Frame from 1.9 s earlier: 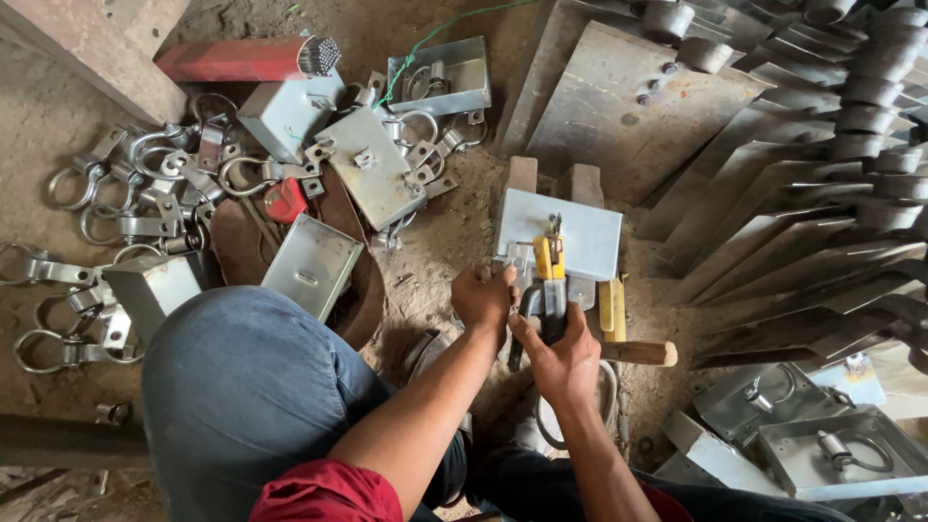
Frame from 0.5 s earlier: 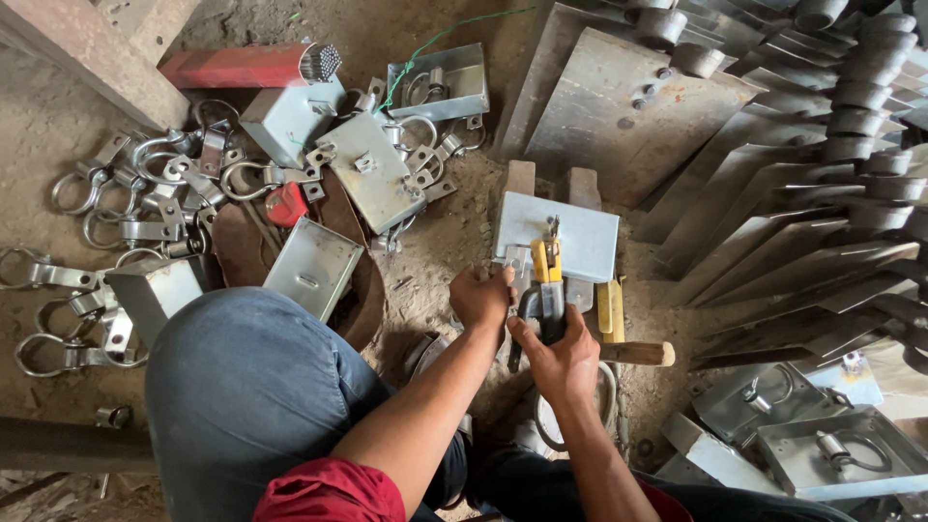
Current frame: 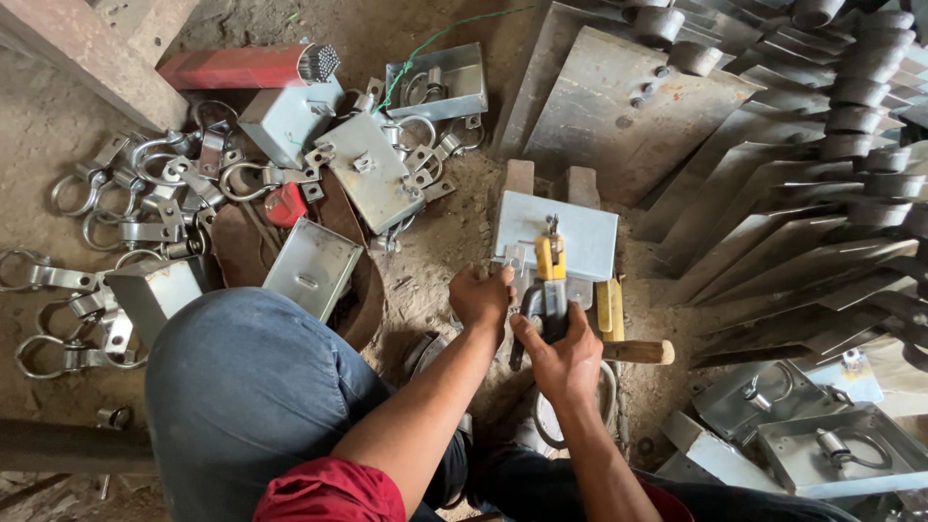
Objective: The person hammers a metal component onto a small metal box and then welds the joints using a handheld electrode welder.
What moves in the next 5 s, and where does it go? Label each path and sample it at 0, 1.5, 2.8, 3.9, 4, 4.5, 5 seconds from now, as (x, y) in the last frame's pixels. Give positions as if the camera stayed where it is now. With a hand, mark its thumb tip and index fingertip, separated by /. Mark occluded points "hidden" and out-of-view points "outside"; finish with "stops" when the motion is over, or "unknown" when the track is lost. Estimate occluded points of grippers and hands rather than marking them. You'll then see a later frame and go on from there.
yellow and black electrode holder: (552, 283) (544, 286) (577, 286) (564, 296) (563, 296) stops
left hand: (508, 269)/(490, 284) (502, 272)/(480, 284) (494, 276)/(478, 276) (534, 326)/(538, 338) (534, 327)/(538, 338) (535, 332)/(527, 341) (533, 332)/(523, 340)
right hand: (516, 319)/(549, 318) (511, 321)/(556, 311) (535, 316)/(558, 322) (527, 325)/(552, 331) (529, 324)/(556, 329) (524, 330)/(552, 333) (527, 332)/(550, 324)

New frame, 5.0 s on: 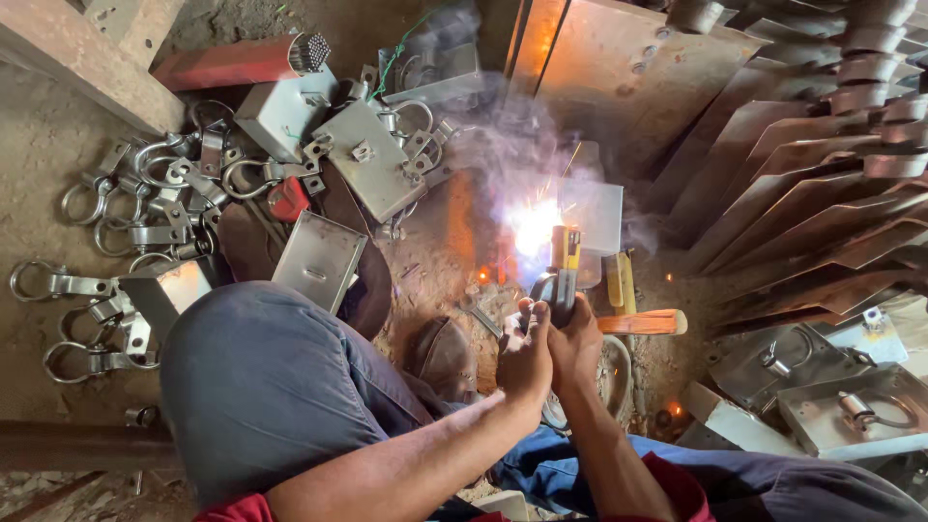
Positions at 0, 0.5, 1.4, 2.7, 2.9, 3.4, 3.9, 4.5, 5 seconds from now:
yellow and black electrode holder: (564, 271) (593, 272) (507, 291) (512, 292) (509, 292) (508, 291) (502, 294) (506, 292) (546, 266)
left hand: (539, 306)/(532, 315) (559, 306)/(552, 309) (531, 328)/(532, 338) (537, 331)/(515, 331) (533, 327)/(519, 328) (528, 328)/(504, 324) (529, 334)/(505, 327) (535, 327)/(497, 326) (561, 330)/(531, 314)
right hand: (534, 307)/(559, 297) (547, 303)/(578, 304) (543, 329)/(541, 295) (528, 327)/(543, 298) (535, 327)/(541, 297) (535, 327)/(540, 304) (534, 332)/(533, 299) (535, 327)/(538, 293) (529, 310)/(557, 298)

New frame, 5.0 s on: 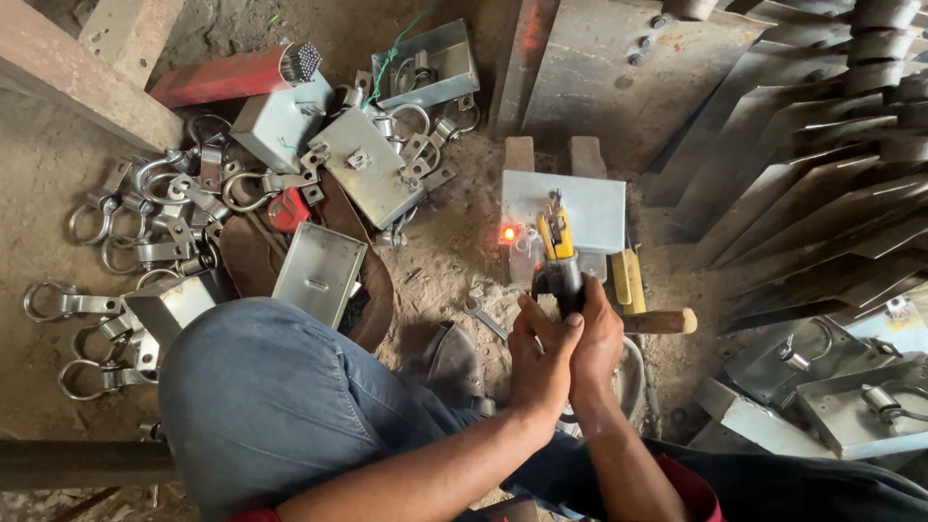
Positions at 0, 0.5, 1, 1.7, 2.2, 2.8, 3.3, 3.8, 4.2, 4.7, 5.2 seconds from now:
yellow and black electrode holder: (561, 258) (563, 260) (663, 265) (673, 278) (672, 282) (669, 280) (662, 282) (652, 281) (655, 275) (657, 280) (694, 288)
left hand: (578, 320)/(548, 306) (575, 324)/(553, 307) (537, 294)/(540, 294) (460, 353)/(463, 354) (471, 356)/(468, 362) (476, 351)/(475, 356) (479, 352)/(478, 355) (490, 355)/(493, 353) (510, 333)/(513, 333) (498, 295)/(492, 284) (549, 331)/(553, 331)
right hand: (547, 303)/(575, 289) (542, 303)/(577, 285) (593, 283)/(626, 293) (601, 291)/(640, 300) (599, 297)/(631, 302) (598, 297)/(632, 306) (595, 301)/(627, 303) (590, 298)/(625, 305) (590, 295)/(625, 299) (594, 301)/(630, 301) (624, 298)/(651, 303)

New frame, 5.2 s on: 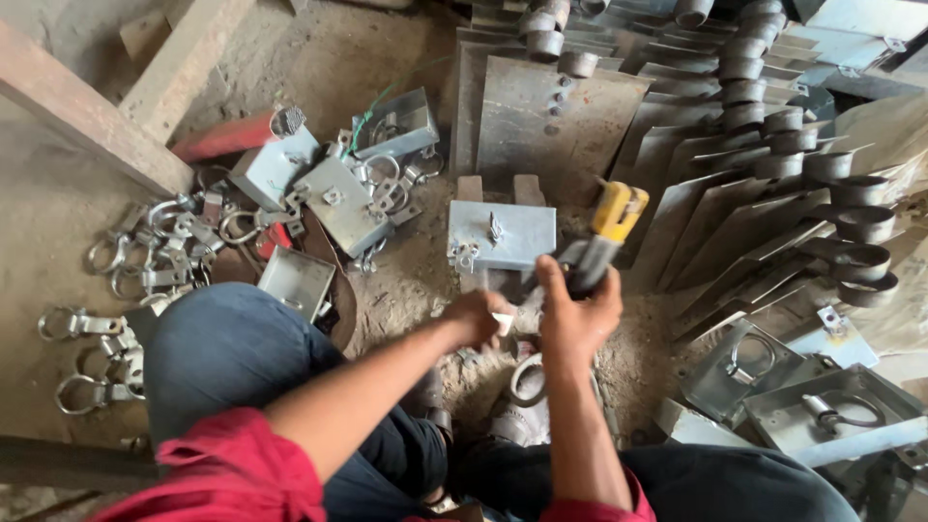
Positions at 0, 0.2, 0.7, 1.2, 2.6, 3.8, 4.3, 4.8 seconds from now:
yellow and black electrode holder: (603, 242) (644, 243) (579, 246) (564, 253) (564, 225) (575, 229) (562, 228) (563, 229)
small metal tab with a hole: (502, 323) (491, 258) (510, 204) (549, 174) (548, 201) stops
left hand: (504, 321)/(509, 322) (489, 264)/(495, 253) (501, 193)/(508, 187) (554, 169)/(562, 167) (560, 176)/(559, 174) (566, 153)/(545, 179) (568, 154)/(553, 176) (566, 150)/(552, 173)
right hand: (546, 257)/(572, 263) (590, 249)/(599, 262) (537, 254)/(543, 265) (525, 263)/(531, 270) (523, 237)/(535, 258) (533, 246)/(544, 265) (523, 241)/(536, 260) (522, 243)/(537, 263)

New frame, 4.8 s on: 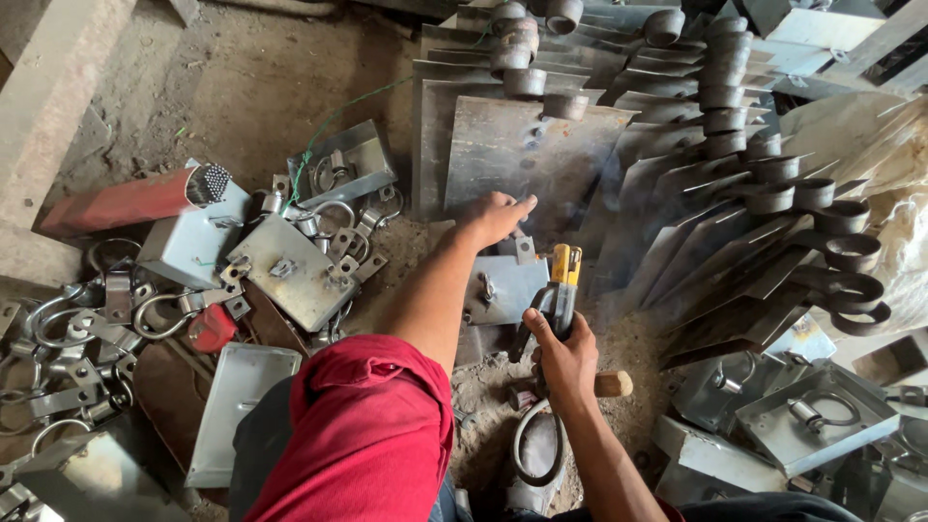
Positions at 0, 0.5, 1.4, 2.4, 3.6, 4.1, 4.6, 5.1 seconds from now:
yellow and black electrode holder: (563, 289) (561, 292) (565, 289) (577, 291) (552, 302) (593, 301) stops
left hand: (534, 201)/(518, 221) (530, 201)/(515, 221) (535, 199)/(517, 211) (531, 203)/(511, 225) (530, 207)/(518, 227) (520, 206)/(515, 229) (499, 248)/(507, 241) (507, 249)/(508, 239)
right hand: (528, 312)/(542, 325) (527, 314)/(540, 327) (530, 311)/(542, 323) (540, 312)/(550, 332) (520, 323)/(530, 329) (556, 316)/(557, 329) stops

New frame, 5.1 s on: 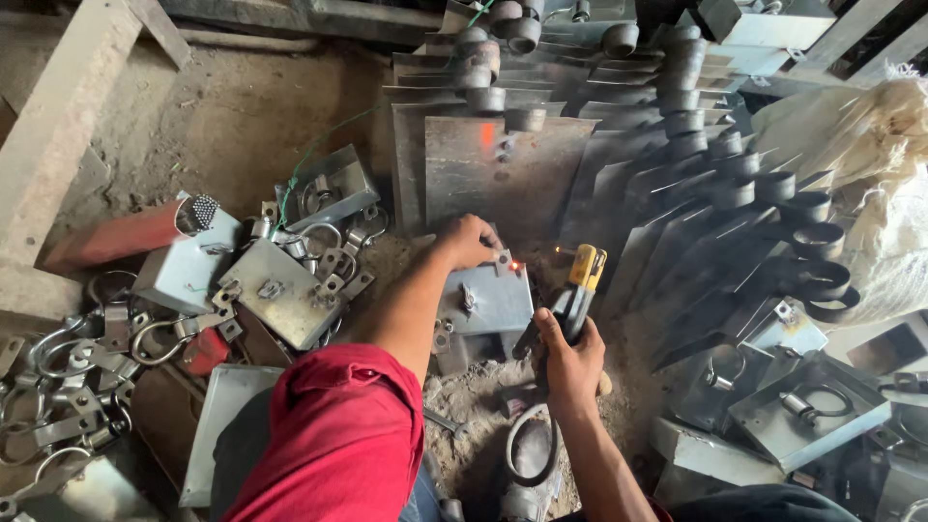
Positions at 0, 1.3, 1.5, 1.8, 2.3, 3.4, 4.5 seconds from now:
yellow and black electrode holder: (579, 291) (492, 306) stops
left hand: (497, 257)/(497, 247) (431, 250)/(426, 211) (424, 256)/(423, 217) (422, 277)/(422, 245) (423, 304)/(421, 275) (431, 327)/(429, 290) (429, 339)/(432, 297)
right hand: (542, 311)/(550, 324) (478, 350)/(517, 322) (478, 356)/(516, 321) (479, 359)/(515, 318) (484, 352)/(515, 318) stops

